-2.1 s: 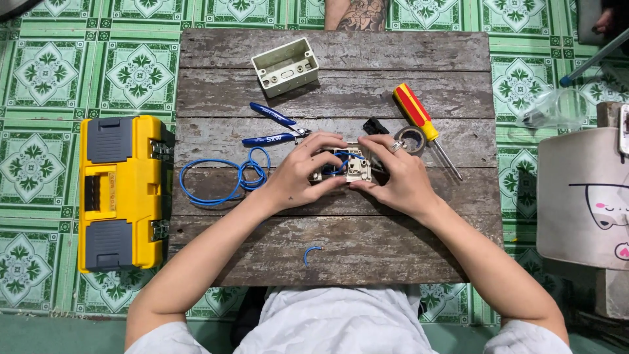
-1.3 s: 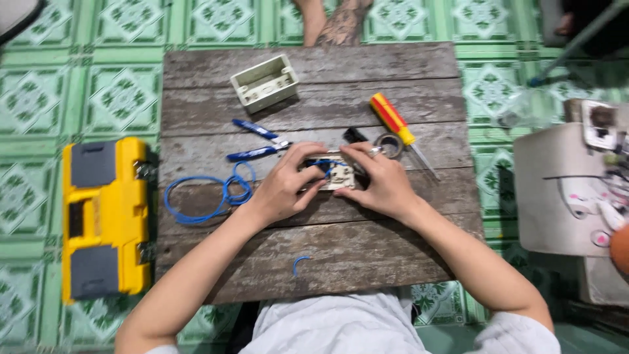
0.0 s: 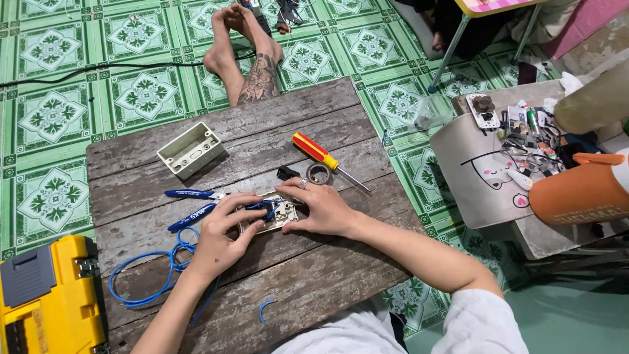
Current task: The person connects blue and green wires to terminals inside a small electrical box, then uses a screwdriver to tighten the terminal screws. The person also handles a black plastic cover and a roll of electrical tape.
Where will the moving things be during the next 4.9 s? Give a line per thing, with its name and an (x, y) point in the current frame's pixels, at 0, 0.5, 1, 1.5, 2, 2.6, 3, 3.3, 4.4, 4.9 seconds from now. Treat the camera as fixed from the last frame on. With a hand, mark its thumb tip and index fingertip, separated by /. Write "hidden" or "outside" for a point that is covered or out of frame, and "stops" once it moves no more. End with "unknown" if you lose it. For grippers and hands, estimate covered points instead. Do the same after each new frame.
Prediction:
white switch plate with blue wires: (267, 211) (266, 213) (265, 213) (255, 200) stops
left hand: (261, 219)/(268, 211) (269, 230)/(251, 186) (276, 229)/(266, 196) (250, 212)/(239, 185) (250, 210)/(244, 188) (255, 214)/(248, 191) (257, 215)/(250, 194) (258, 216)/(250, 193) stops
right hand: (283, 233)/(278, 191) (286, 223)/(279, 190) (285, 224)/(280, 190) (296, 222)/(297, 212) (289, 209)/(284, 209) (285, 210)/(283, 210) (284, 209)/(282, 210) (283, 209)/(283, 210) (278, 207)/(279, 208) (276, 205)/(279, 205)

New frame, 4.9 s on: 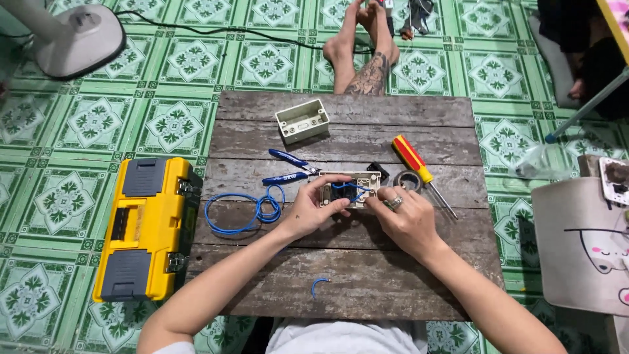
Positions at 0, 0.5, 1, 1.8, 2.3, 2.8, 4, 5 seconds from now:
right hand: (370, 201)/(372, 202) (369, 202)/(370, 203) (371, 203)/(372, 203) (370, 202)/(373, 203) (376, 196)/(377, 201) (388, 209)/(381, 200) (382, 199)/(381, 194) (382, 203)/(379, 198)

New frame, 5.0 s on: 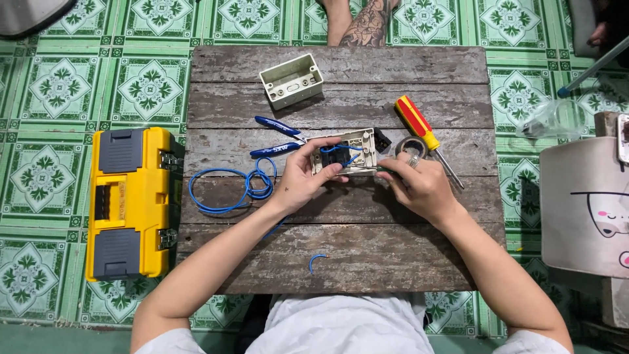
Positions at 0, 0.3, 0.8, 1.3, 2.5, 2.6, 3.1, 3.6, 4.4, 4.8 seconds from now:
white switch plate with blue wires: (343, 153) (344, 155) (345, 152) (343, 150) (345, 155) (345, 156) (344, 159) (345, 171) (348, 192) (348, 190)
left hand: (342, 163)/(340, 136) (343, 164)/(341, 136) (342, 163)/(342, 136) (341, 166)/(340, 138) (343, 167)/(342, 138) (343, 169)/(342, 138) (346, 173)/(346, 144) (352, 190)/(352, 156) (356, 207)/(360, 175) (354, 211)/(359, 172)
right hand: (383, 170)/(380, 165) (384, 174)/(382, 160) (384, 168)/(384, 164) (384, 167)/(388, 159) (382, 175)/(382, 166) (382, 173)/(383, 168) (380, 174)/(381, 172) (412, 139)/(410, 146) (384, 147)/(385, 133) (386, 154)/(391, 138)

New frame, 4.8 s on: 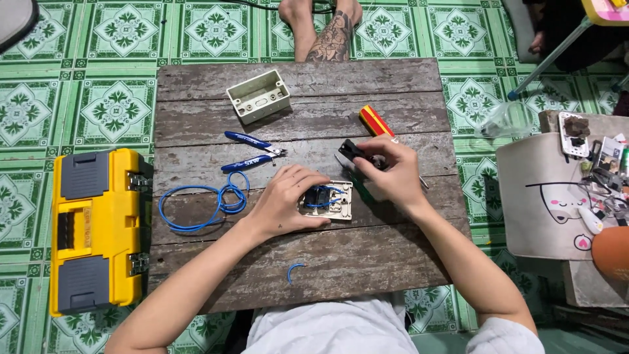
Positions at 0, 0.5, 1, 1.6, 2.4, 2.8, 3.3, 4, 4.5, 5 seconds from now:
black switch module: (353, 152) (408, 128) (420, 130) (425, 134) (375, 152) (366, 160) (368, 160) (364, 168) (359, 168) (358, 173)
left hand: (329, 219)/(330, 181) (324, 204)/(321, 174) (365, 153)/(370, 154) (376, 155)/(378, 149) (369, 351)/outside (365, 347)/(431, 343) (347, 150)/(358, 141) (348, 165)/(356, 151) (348, 156)/(352, 151) (350, 168)/(355, 166)
right hand: (354, 162)/(357, 147) (418, 126)/(413, 120) (440, 127)/(427, 122) (444, 129)/(435, 125) (389, 144)/(386, 142) (379, 150)/(375, 149) (383, 166)/(375, 152) (377, 173)/(372, 154) (368, 176)/(366, 155) (359, 182)/(363, 159)

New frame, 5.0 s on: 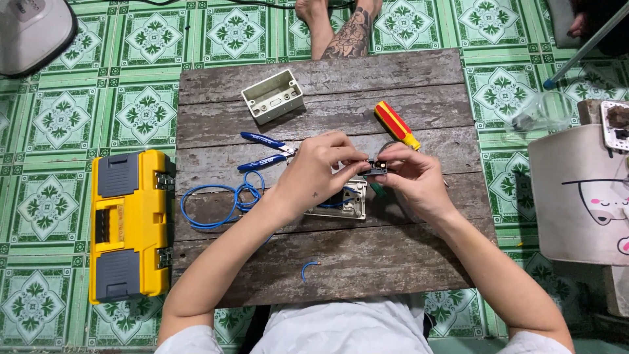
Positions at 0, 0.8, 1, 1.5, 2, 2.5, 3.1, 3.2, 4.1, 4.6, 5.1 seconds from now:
white switch plate with blue wires: (335, 199) (335, 199) (335, 199) (335, 199) (342, 193) (349, 145) (365, 129) (367, 129) (378, 133) (383, 138) (385, 140)
black switch module: (374, 168) (377, 162) (372, 169) (399, 156) (399, 152) (401, 149) (381, 161) (381, 161) (386, 161) (380, 163) (377, 163)
left hand: (363, 163)/(368, 161) (358, 167)/(363, 154) (361, 164)/(363, 157) (325, 232)/(337, 175) (324, 209)/(346, 160) (338, 149)/(339, 86) (368, 139)/(353, 116) (372, 145)/(354, 114) (374, 167)/(367, 123) (375, 176)/(379, 128) (370, 171)/(373, 124)
right hand: (375, 178)/(379, 154) (376, 170)/(383, 150) (370, 174)/(375, 168) (397, 159)/(404, 159) (398, 158)/(416, 138) (403, 155)/(413, 131) (384, 167)/(391, 148) (384, 167)/(389, 149) (385, 166)/(418, 161) (383, 166)/(428, 149) (385, 165)/(429, 151)

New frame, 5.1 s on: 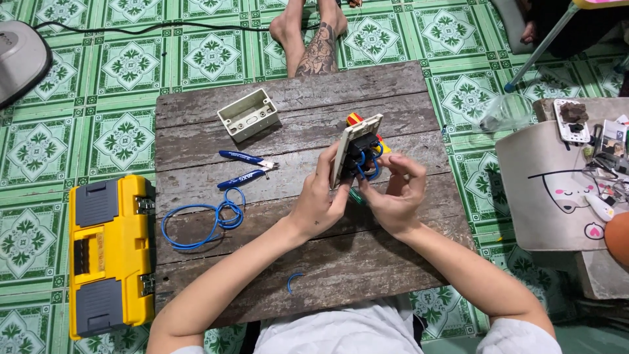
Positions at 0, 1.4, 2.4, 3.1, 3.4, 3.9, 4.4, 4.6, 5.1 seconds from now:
white switch plate with blue wires: (357, 150) (319, 159) (302, 234) (318, 233) stops
red and yellow screwdriver: (381, 146) (381, 146) (370, 150) (405, 126) (425, 135) (427, 142) (405, 136) (405, 133) (426, 142)
roll of electrical tape: (367, 166) (367, 166) (367, 166) (367, 166) (368, 169) (351, 157) (353, 152) (354, 150) (357, 144)
left hand: (345, 180)/(343, 136) (293, 157)/(299, 129) (314, 219)/(324, 210) (341, 199)/(341, 195) (368, 186)/(363, 153) (347, 173)/(352, 142) (367, 180)/(364, 167) (365, 172)/(364, 167) (351, 179)/(354, 173)
right hand: (359, 173)/(397, 158) (352, 190)/(358, 183) (389, 174)/(378, 143) (412, 140)/(411, 117) (418, 145)/(431, 124) (414, 145)/(420, 128) (396, 144)/(403, 131) (396, 143)/(403, 129) (400, 151)/(409, 138)

